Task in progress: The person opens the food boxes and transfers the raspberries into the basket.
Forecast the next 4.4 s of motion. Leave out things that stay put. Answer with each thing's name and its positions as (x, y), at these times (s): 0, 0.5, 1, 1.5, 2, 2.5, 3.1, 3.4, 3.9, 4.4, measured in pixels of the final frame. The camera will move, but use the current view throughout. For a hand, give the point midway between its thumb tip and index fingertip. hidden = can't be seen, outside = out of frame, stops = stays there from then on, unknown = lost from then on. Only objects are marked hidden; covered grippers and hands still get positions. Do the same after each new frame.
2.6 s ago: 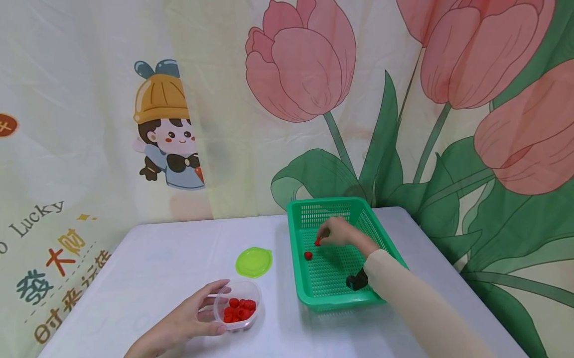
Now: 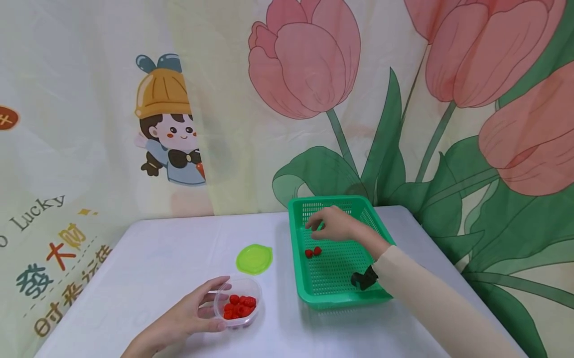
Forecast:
right hand: (294, 232) (270, 241) (250, 257) (239, 273) (236, 284) (233, 289) (232, 294) (231, 297) (231, 299) (231, 293)

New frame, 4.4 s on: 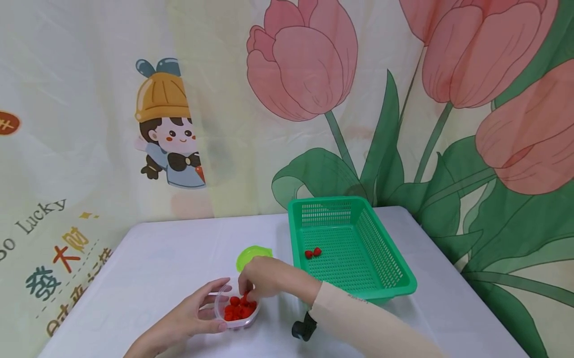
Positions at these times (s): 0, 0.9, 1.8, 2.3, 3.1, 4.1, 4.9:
red raspberry: (244, 299) (289, 229) (326, 234) (327, 242) (326, 249) stops
right hand: (232, 295) (274, 231) (311, 232) (311, 239) (310, 247) (310, 246) (294, 234)

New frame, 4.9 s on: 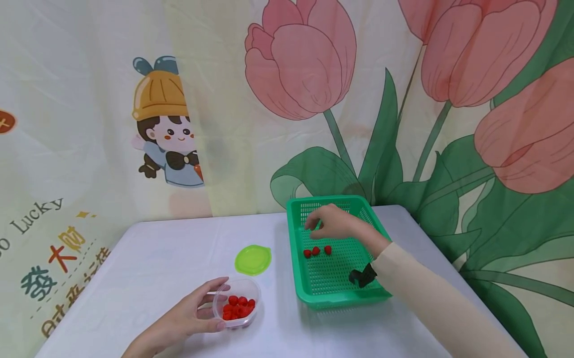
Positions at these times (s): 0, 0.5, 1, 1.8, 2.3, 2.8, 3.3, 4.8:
red raspberry: hidden hidden hidden hidden hidden hidden (241, 305) (251, 284)
right hand: (293, 233) (262, 253) (244, 272) (230, 288) (224, 295) (226, 301) (227, 307) (237, 281)

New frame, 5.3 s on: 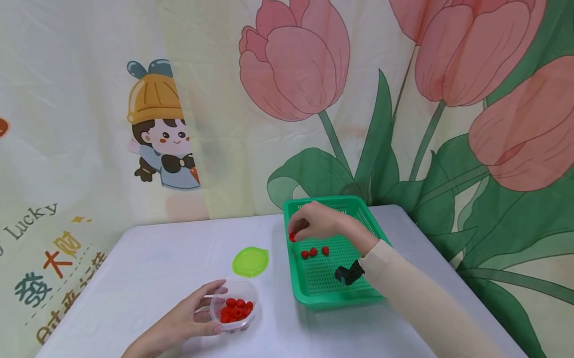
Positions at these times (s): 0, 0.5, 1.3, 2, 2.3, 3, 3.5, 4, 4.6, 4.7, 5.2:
red raspberry: (292, 237) (324, 229) (331, 241) (331, 249) stops
right hand: (278, 237) (309, 228) (316, 240) (316, 247) (317, 248) (317, 246) (296, 239) (265, 252) (236, 274) (232, 278) (222, 292)

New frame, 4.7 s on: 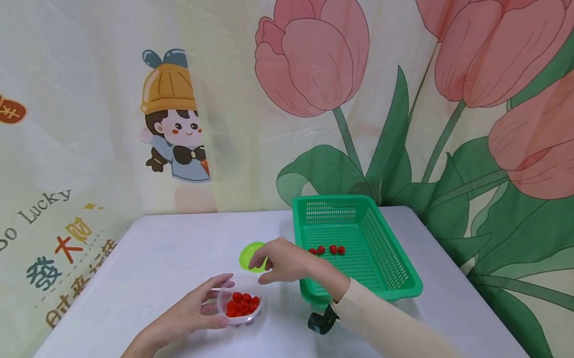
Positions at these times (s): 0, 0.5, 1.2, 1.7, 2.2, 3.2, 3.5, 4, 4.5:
red raspberry: hidden hidden hidden hidden (243, 306) (281, 255) (314, 232) (349, 230) (357, 238)
right hand: (241, 273) (230, 287) (227, 299) (228, 301) (227, 304) (266, 257) (298, 234) (332, 231) (340, 237)

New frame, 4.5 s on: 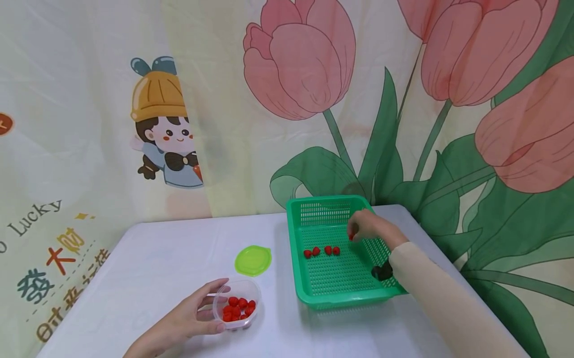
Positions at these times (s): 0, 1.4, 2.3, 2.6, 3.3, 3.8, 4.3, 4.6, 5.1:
red raspberry: (351, 238) (346, 248) stops
right hand: (335, 238) (331, 248) (308, 233) (289, 240) (246, 267) (228, 286) (223, 297) (221, 304) (219, 309)

